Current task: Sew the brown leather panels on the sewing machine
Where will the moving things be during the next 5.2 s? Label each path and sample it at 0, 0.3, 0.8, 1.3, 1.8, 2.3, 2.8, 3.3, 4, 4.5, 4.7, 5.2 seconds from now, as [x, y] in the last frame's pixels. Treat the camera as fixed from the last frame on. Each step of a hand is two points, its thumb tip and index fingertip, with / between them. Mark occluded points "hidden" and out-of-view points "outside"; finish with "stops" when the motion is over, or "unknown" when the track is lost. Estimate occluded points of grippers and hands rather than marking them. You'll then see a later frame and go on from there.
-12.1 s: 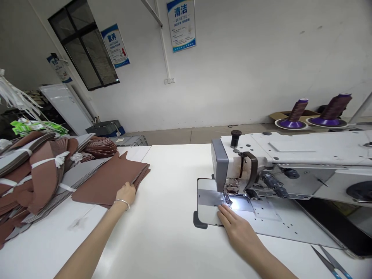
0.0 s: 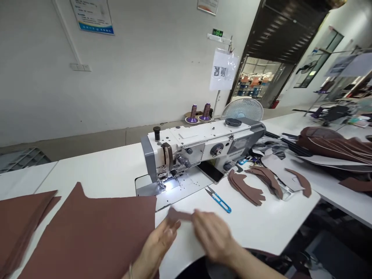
large brown leather panel: [90, 240] [90, 240] [93, 231] [119, 221] [123, 218] [125, 218] [127, 212] [129, 207] [126, 204] [123, 207] [124, 205] [122, 199]
small curved brown and grey leather piece: [179, 215] [138, 206] [139, 208] [149, 198] [151, 198] [156, 199] [158, 196] [156, 191] [156, 190] [158, 190] [160, 190] [163, 188]
left hand: [169, 226]/[176, 213] [142, 208]/[143, 196] [141, 210]/[152, 201] [154, 199]/[161, 192] [157, 198]/[162, 190] [157, 199]/[162, 194] [158, 197]/[162, 192] [159, 193]/[162, 190] [162, 192]/[162, 196] [153, 195]/[157, 197] [159, 198]/[161, 202] [162, 193]/[164, 196]
right hand: [200, 231]/[191, 221] [167, 253]/[164, 244] [145, 242]/[142, 232] [166, 218]/[163, 214] [169, 215]/[166, 211] [170, 213]/[168, 211] [169, 211]/[167, 207] [169, 211]/[166, 205] [167, 208]/[165, 202] [168, 210]/[165, 205] [168, 208]/[164, 202] [166, 212]/[164, 206]

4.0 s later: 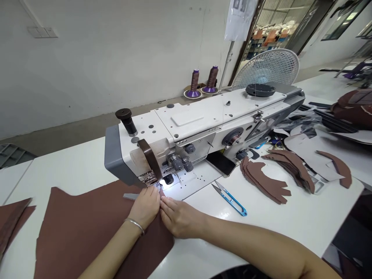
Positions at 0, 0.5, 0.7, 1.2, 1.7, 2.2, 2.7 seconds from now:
large brown leather panel: [99, 231] [96, 234] [95, 232] [92, 222] [92, 217] [91, 209] [85, 203]
small curved brown and grey leather piece: [148, 194] [151, 192] [153, 192] [158, 188] [159, 197] [160, 193] [158, 189]
left hand: [157, 195]/[157, 198] [144, 199]/[150, 200] [152, 202]/[156, 205] [156, 194]/[160, 197] [156, 196]/[159, 195] [154, 193]/[157, 191] [149, 194]/[154, 189]
right hand: [163, 218]/[159, 209] [164, 220]/[161, 213] [163, 218]/[159, 210] [162, 222]/[159, 214] [160, 220]/[159, 213] [158, 225]/[154, 216] [154, 218]/[150, 208]

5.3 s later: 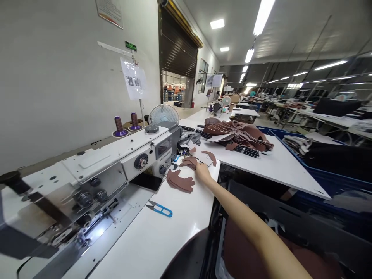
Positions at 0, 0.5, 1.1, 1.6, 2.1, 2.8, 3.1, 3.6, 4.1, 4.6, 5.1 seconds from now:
small curved brown and grey leather piece: [192, 162] [167, 204] outside outside outside outside outside outside [73, 271] [76, 258] [77, 263]

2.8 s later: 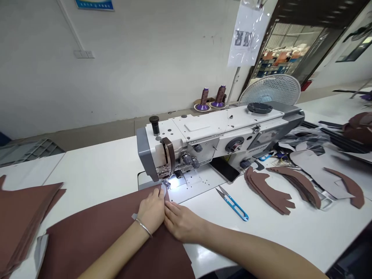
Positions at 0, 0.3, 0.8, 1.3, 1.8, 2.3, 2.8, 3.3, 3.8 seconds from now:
large brown leather panel: [110, 240] [121, 228] [118, 228] [121, 229] [125, 216] [125, 214] [127, 207] [128, 203] [125, 201]
small curved brown and grey leather piece: [40, 253] [59, 234] [58, 237] [57, 240] [67, 221] [70, 217] [76, 209] [80, 202] [81, 200]
small curved brown and grey leather piece: [153, 203] [158, 199] [158, 198] [164, 197] [165, 190] [166, 193] [166, 189] [166, 186] [167, 185]
left hand: [159, 201]/[163, 190] [162, 197]/[167, 188] [162, 197]/[167, 188] [165, 204]/[168, 201] [165, 198]/[169, 193] [160, 196]/[167, 196] [162, 191]/[166, 188] stops
right hand: [167, 222]/[162, 214] [169, 218]/[165, 210] [169, 218]/[164, 209] [171, 220]/[169, 215] [170, 211]/[168, 207] [171, 212]/[173, 212] [171, 210]/[170, 209] [170, 209]/[168, 204] [171, 208]/[167, 201]

